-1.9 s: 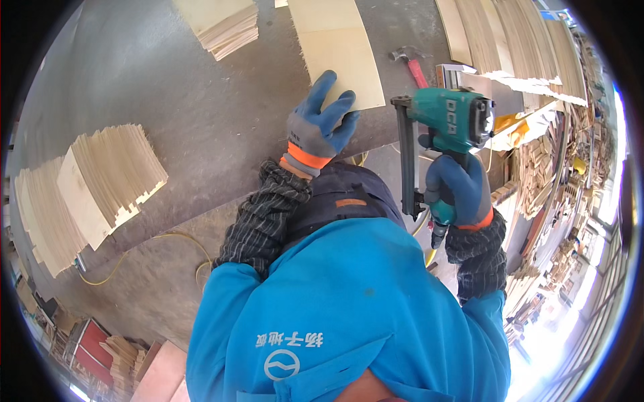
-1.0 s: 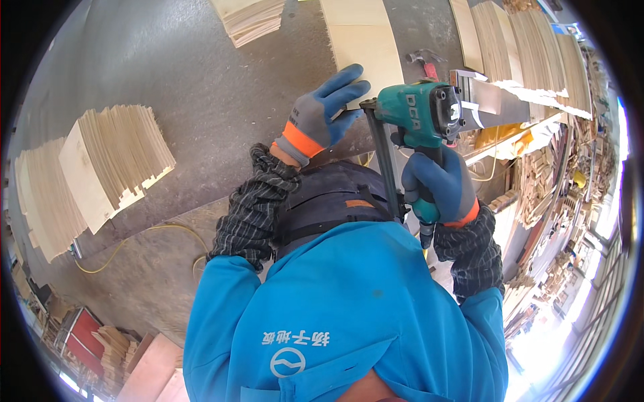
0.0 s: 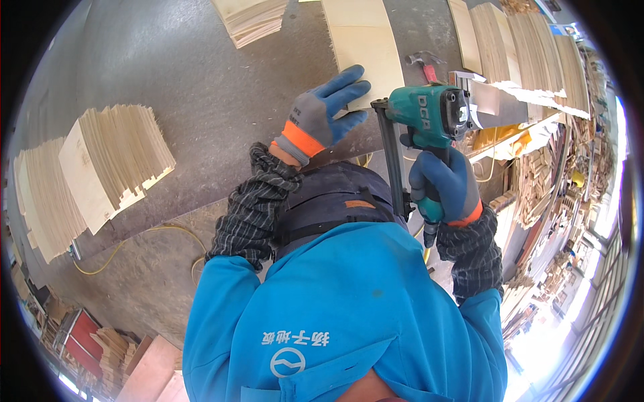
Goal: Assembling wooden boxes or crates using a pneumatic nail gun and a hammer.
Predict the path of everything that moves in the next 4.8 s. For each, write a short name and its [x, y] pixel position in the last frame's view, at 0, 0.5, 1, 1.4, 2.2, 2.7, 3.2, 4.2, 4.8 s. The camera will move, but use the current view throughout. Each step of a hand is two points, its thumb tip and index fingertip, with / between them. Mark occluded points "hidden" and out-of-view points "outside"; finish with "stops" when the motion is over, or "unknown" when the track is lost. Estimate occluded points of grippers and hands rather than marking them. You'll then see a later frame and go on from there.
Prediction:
teal pneumatic nail gun: [423, 136] [440, 138] [441, 135] [452, 132] [427, 100] stops
plywood box frame: [364, 50] [364, 50] [366, 51] [364, 39] [349, 9] [362, 44] [341, 51] [345, 34] [340, 34]
long plywood board: [464, 36] [464, 36] [464, 36] [464, 36] [464, 36] [464, 36] [457, 28] [392, 16] [375, 25]
left hand: [365, 114]/[370, 88] [365, 115]/[368, 88] [365, 110]/[367, 87] [360, 95]/[347, 66] [315, 80]/[344, 59] [334, 136]/[314, 101] [343, 127]/[344, 118] [353, 115]/[348, 91] [378, 117]/[356, 79]
right hand: [425, 156]/[409, 145] [441, 156]/[422, 145] [440, 151]/[423, 142] [445, 143]/[441, 142] [423, 141]/[425, 105] [384, 113]/[378, 84] [448, 58]/[469, 52] [396, 82]/[428, 46] [419, 102]/[431, 76]

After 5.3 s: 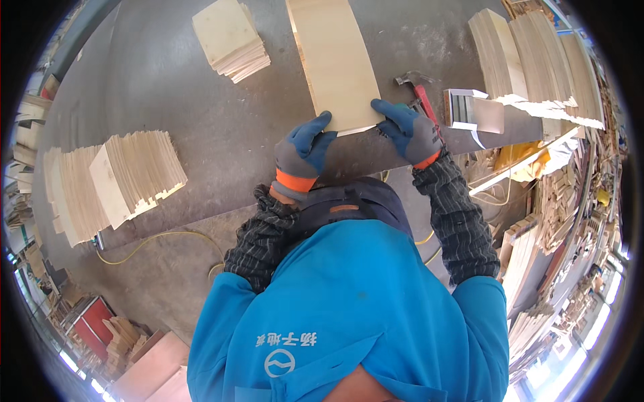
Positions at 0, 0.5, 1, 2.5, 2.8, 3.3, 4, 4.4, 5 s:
teal pneumatic nail gun: [415, 113] [415, 113] [415, 113] [415, 113] [415, 113] [411, 127] [453, 147] [429, 147] [429, 148]
plywood box frame: [305, 65] [341, 90] [340, 91] [339, 88] [340, 87] [336, 85] [326, 78] stops
left hand: [331, 132]/[326, 114] [331, 137]/[329, 122] [335, 137]/[330, 123] [339, 138]/[332, 124] [340, 137]/[331, 124] [342, 137]/[331, 125] [344, 136]/[335, 127] stops
right hand: [387, 124]/[380, 103] [390, 129]/[379, 108] [394, 130]/[379, 108] [392, 134]/[379, 110] [393, 131]/[379, 109] [401, 147]/[420, 119] [452, 174]/[448, 176] [429, 176]/[424, 177] [430, 174]/[421, 166]

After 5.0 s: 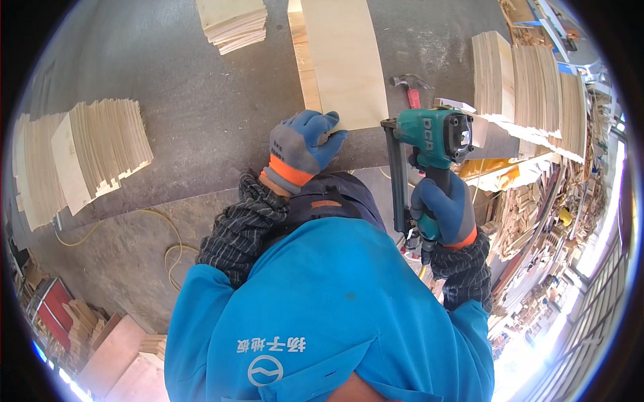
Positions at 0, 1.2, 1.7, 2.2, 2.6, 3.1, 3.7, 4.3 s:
teal pneumatic nail gun: [428, 159] [410, 160] [406, 164] [393, 162] [398, 165] [379, 164] [429, 140] [396, 132]
plywood box frame: [327, 68] [325, 68] [324, 68] [321, 69] [322, 68] [321, 68] [321, 58] [340, 65]
left hand: [341, 133]/[332, 122] [345, 131]/[335, 120] [345, 132]/[337, 118] [343, 132]/[337, 117] [343, 133]/[337, 118] [337, 134]/[337, 119] [329, 120]/[303, 87] [313, 88]/[317, 76]
right hand: [427, 186]/[416, 175] [410, 186]/[402, 176] [410, 195]/[403, 191] [397, 190]/[388, 178] [403, 196]/[397, 191] [388, 193]/[380, 178] [417, 155]/[421, 148] [397, 121]/[416, 109]

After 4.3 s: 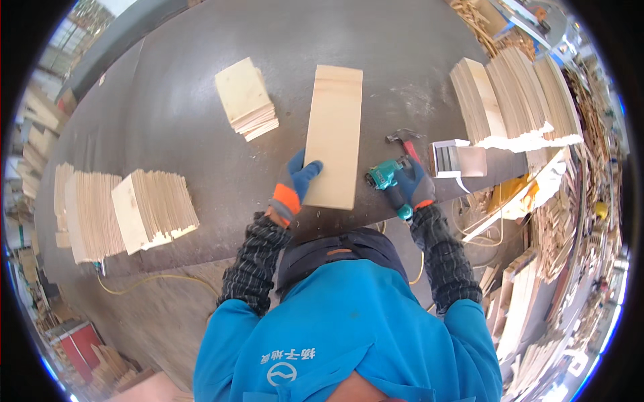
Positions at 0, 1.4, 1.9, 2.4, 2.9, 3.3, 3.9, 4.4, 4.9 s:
plywood box frame: [334, 139] [388, 95] [334, 116] [331, 118] [332, 128] stops
long plywood board: [334, 133] [399, 82] [334, 109] [332, 111] [332, 122] stops
left hand: [318, 161]/[320, 150] [369, 123]/[373, 117] [315, 128]/[317, 117] [307, 168]/[305, 148] [314, 167]/[315, 154] [314, 167]/[315, 155] [315, 169]/[316, 155] [336, 171]/[330, 147] [340, 169]/[337, 152]
right hand: [397, 175]/[412, 159] [421, 150]/[414, 144] [368, 183]/[376, 171] [353, 173]/[360, 152] [359, 170]/[361, 156] stops

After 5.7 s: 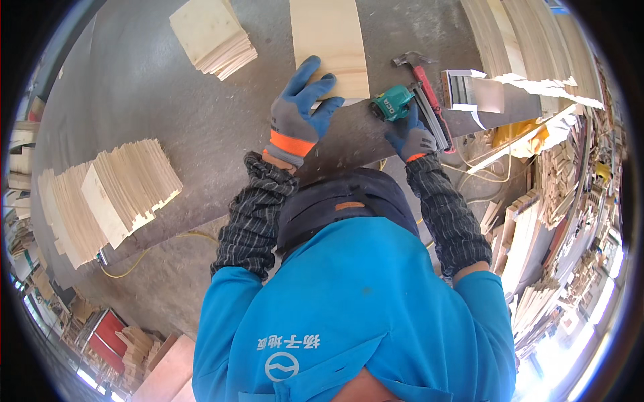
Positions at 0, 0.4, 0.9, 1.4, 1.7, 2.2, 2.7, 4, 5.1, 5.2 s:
teal pneumatic nail gun: [411, 114] [434, 115] [418, 119] [416, 120] [415, 120] [414, 117] [461, 146] [397, 130] [412, 124] [412, 124]
plywood box frame: [329, 48] [330, 48] [327, 49] [326, 50] [326, 49] [326, 48] [317, 46] [317, 55] stops
right hand: [393, 133]/[415, 107] [427, 129]/[430, 123] [423, 147]/[412, 149] [416, 148]/[404, 135] [415, 148]/[404, 137] [417, 140]/[406, 132] [458, 167]/[452, 173] [400, 159]/[389, 143] [415, 148]/[403, 132] [415, 148]/[403, 131]

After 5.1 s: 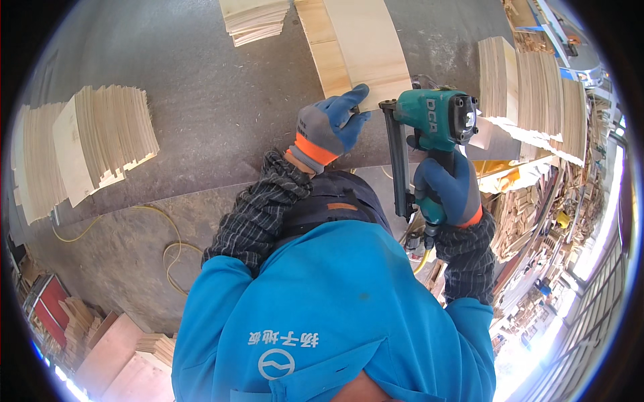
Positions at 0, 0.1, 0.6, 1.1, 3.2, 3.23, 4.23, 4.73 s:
teal pneumatic nail gun: [429, 141] [429, 141] [445, 143] [442, 139] [414, 144] stops
plywood box frame: [354, 50] [354, 50] [354, 50] [353, 49] [313, 108] [313, 107] [322, 90] [322, 90]
long plywood board: [369, 48] [369, 48] [369, 48] [368, 47] [338, 140] [338, 139] [338, 125] [338, 125]
left hand: [368, 115]/[366, 90] [368, 115]/[366, 90] [367, 115]/[365, 91] [366, 115]/[362, 91] [215, 170]/[225, 162] [220, 184]/[228, 177] [42, 192]/[34, 208] [42, 193]/[37, 197]
right hand: [429, 163]/[415, 146] [430, 163]/[415, 145] [443, 159]/[429, 146] [444, 154]/[430, 144] [378, 75]/[383, 70] [378, 78]/[383, 73] [419, 105]/[416, 109] [408, 134]/[408, 134]

